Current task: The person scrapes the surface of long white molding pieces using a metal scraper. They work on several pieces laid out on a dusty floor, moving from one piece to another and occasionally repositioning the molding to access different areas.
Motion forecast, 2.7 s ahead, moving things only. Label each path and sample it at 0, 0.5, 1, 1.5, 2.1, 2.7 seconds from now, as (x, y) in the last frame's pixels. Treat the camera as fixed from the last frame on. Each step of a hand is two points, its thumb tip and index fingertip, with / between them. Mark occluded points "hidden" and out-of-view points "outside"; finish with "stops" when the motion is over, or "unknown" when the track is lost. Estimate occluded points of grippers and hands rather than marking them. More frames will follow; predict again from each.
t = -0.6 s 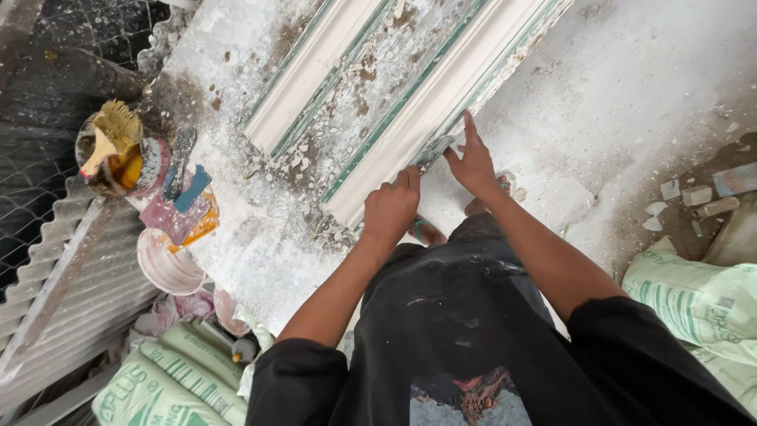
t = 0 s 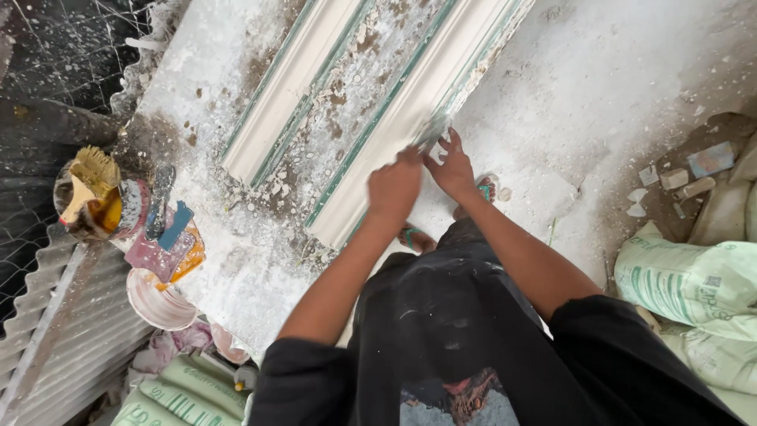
metal scraper: (431, 130) (432, 108) (410, 204) (488, 173) (551, 124) (604, 52)
left hand: (408, 171)/(407, 161) (424, 134)/(412, 140) (403, 228)/(391, 226) (469, 189)/(459, 182) (517, 172)/(523, 141) (582, 90)/(580, 85)
right hand: (425, 159)/(455, 127) (423, 161)/(444, 135) (543, 159)/(542, 164) (582, 86)/(608, 46) (579, 92)/(602, 51) (584, 95)/(613, 50)

